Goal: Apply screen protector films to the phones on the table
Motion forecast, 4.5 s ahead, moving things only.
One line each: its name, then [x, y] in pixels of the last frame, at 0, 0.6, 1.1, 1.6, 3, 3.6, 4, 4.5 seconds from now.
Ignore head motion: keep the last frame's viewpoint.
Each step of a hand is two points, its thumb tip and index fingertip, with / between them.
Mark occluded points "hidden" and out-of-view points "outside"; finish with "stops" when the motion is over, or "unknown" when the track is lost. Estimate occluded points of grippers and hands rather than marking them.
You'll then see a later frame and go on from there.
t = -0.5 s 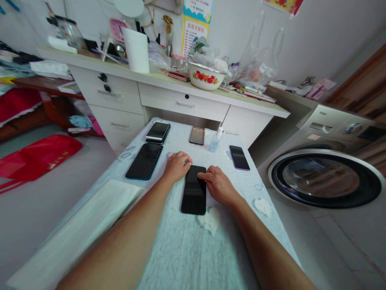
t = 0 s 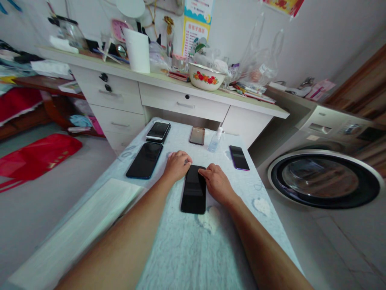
right hand: [205, 175]/[198, 173] [196, 182]/[188, 184] [199, 174]/[191, 172] [195, 176]/[187, 175] [194, 195]/[188, 200] [208, 181]/[199, 176] [198, 190]/[191, 191] [205, 184]/[195, 180]

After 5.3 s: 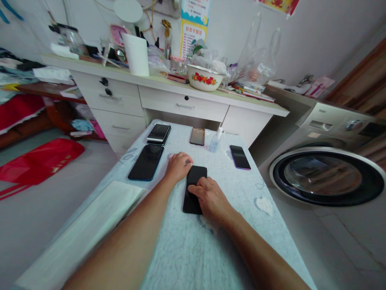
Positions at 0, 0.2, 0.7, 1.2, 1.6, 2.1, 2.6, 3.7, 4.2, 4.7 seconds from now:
right hand: [198, 193]/[192, 196] [196, 192]/[188, 194] [208, 178]/[200, 175] [212, 180]/[204, 176] [211, 187]/[203, 186] [210, 189]/[201, 190] [209, 183]/[202, 181] [208, 182]/[200, 180] [209, 182]/[202, 182] [204, 193]/[195, 193]

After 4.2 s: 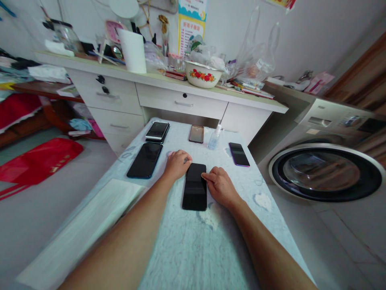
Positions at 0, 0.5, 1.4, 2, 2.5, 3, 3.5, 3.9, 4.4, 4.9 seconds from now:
right hand: [208, 179]/[201, 179] [203, 189]/[194, 190] [209, 171]/[203, 172] [208, 171]/[202, 169] [207, 174]/[200, 174] [201, 183]/[192, 181] [204, 177]/[196, 175] [204, 175]/[198, 174] [205, 175]/[198, 173] [200, 181]/[193, 181]

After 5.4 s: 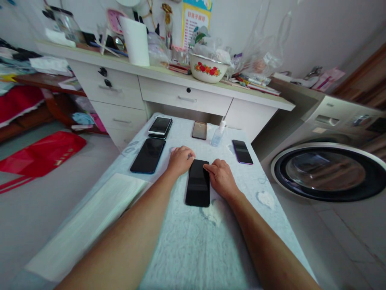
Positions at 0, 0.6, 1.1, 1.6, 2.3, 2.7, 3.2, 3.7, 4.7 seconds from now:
right hand: [209, 169]/[203, 167] [201, 164]/[197, 165] [198, 163]/[191, 161] [202, 163]/[195, 162] [205, 163]/[196, 160] [209, 164]/[202, 162] [213, 166]/[206, 165] [214, 173]/[205, 170] [204, 164]/[199, 165]

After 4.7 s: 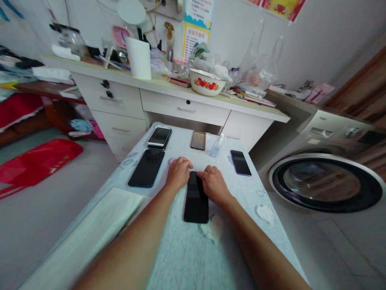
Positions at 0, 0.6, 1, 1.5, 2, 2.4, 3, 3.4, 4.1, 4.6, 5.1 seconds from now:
right hand: [203, 177]/[198, 178] [196, 176]/[190, 177] [196, 185]/[187, 185] [196, 180]/[189, 180] [197, 176]/[191, 175] [197, 183]/[187, 182] [197, 179]/[188, 177] [198, 177]/[190, 172] [198, 177]/[191, 175] [199, 176]/[192, 174] [206, 177]/[198, 174]

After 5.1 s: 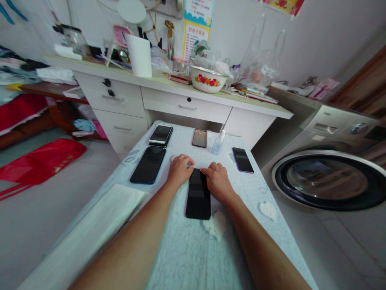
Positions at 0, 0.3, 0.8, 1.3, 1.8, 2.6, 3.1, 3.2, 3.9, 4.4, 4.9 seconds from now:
right hand: [208, 174]/[200, 171] [211, 174]/[204, 174] [203, 174]/[196, 173] [200, 173]/[193, 171] [208, 174]/[199, 170] [214, 178]/[207, 176] [216, 185]/[207, 184] [217, 186]/[207, 186] [211, 175]/[206, 173] [210, 180]/[202, 180] [208, 178]/[201, 176]

